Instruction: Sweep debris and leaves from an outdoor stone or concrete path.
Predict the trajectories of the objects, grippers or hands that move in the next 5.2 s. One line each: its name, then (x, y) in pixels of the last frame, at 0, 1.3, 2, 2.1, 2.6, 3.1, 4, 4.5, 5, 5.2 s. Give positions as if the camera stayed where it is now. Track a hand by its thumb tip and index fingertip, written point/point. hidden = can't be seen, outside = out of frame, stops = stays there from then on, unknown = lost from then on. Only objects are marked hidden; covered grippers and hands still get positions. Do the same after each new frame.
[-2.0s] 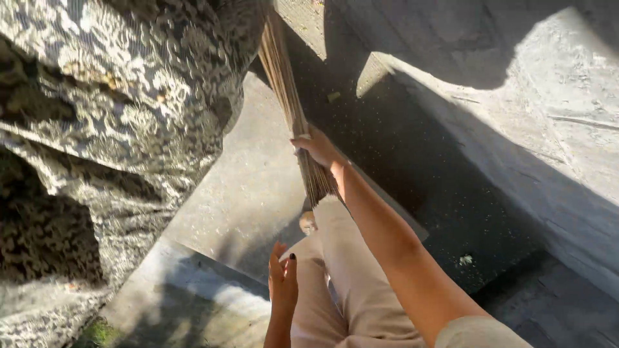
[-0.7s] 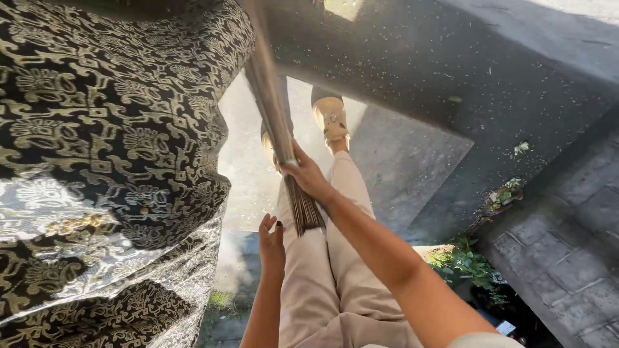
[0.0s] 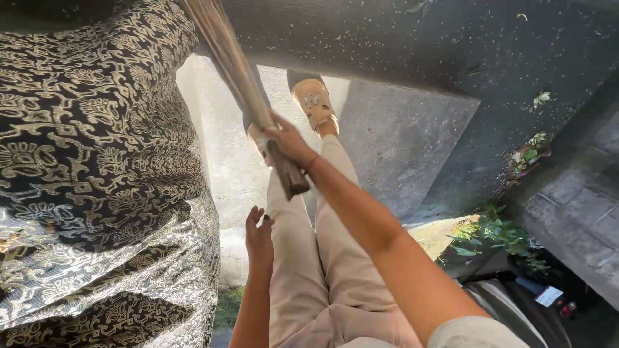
straw stick hand broom: (250, 97) (465, 133) (515, 152) (512, 124) (550, 142) (522, 167) (559, 166) (563, 167) (586, 120) (604, 119)
left hand: (266, 221)/(256, 209) (376, 213)/(366, 196) (495, 204)/(483, 187) (512, 197)/(502, 179) (557, 158)/(544, 141) (597, 160)/(595, 142) (613, 201)/(613, 186) (615, 147)/(612, 134) outside (616, 121)/(609, 107)
right hand: (271, 133)/(276, 112) (455, 146)/(464, 135) (510, 158)/(506, 152) (500, 155)/(490, 144) (540, 147)/(542, 142) (508, 195)/(505, 190) (534, 201)/(535, 195) (549, 183)/(548, 183) (573, 148)/(563, 144) (597, 146)/(586, 143)

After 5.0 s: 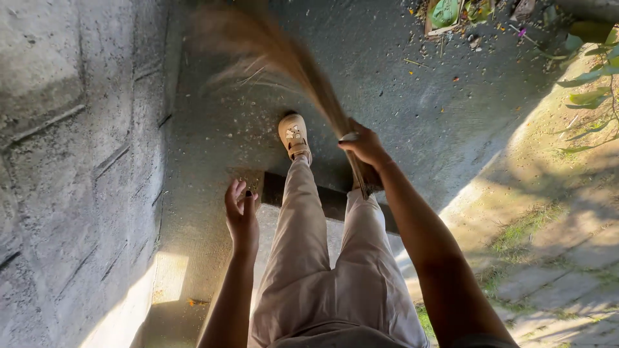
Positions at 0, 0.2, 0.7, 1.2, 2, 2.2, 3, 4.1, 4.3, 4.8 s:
straw stick hand broom: (314, 87) (294, 112) (311, 106) (286, 94) (333, 82) (404, 111) (485, 222) (454, 146) (457, 156) (415, 155)
left hand: (251, 195)/(237, 180) (259, 191)/(247, 178) (258, 187)/(246, 173) (261, 182)/(248, 171) (292, 179)/(279, 163) (302, 183)/(289, 167) (397, 203)/(385, 186) (393, 189)/(389, 170) (390, 168)/(384, 148) (388, 159)/(382, 139)
right hand: (334, 152)/(340, 133) (307, 186)/(322, 153) (299, 157)/(320, 129) (275, 137)/(297, 111) (336, 166)/(348, 143) (390, 155)/(398, 139) (453, 240)/(451, 238) (431, 170)/(446, 161) (420, 210)/(441, 196) (380, 193)/(391, 188)

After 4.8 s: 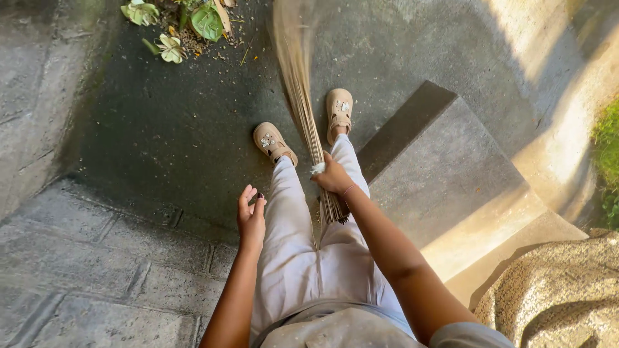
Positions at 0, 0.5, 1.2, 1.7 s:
straw stick hand broom: (305, 118) (374, 134) (421, 115) (595, 72)
left hand: (259, 197)/(249, 186) (261, 189)/(251, 175) (371, 120)/(351, 103) (491, 44)/(465, 26)
right hand: (318, 178)/(332, 150) (356, 185)/(373, 165) (409, 160)/(415, 154) (558, 120)/(542, 115)

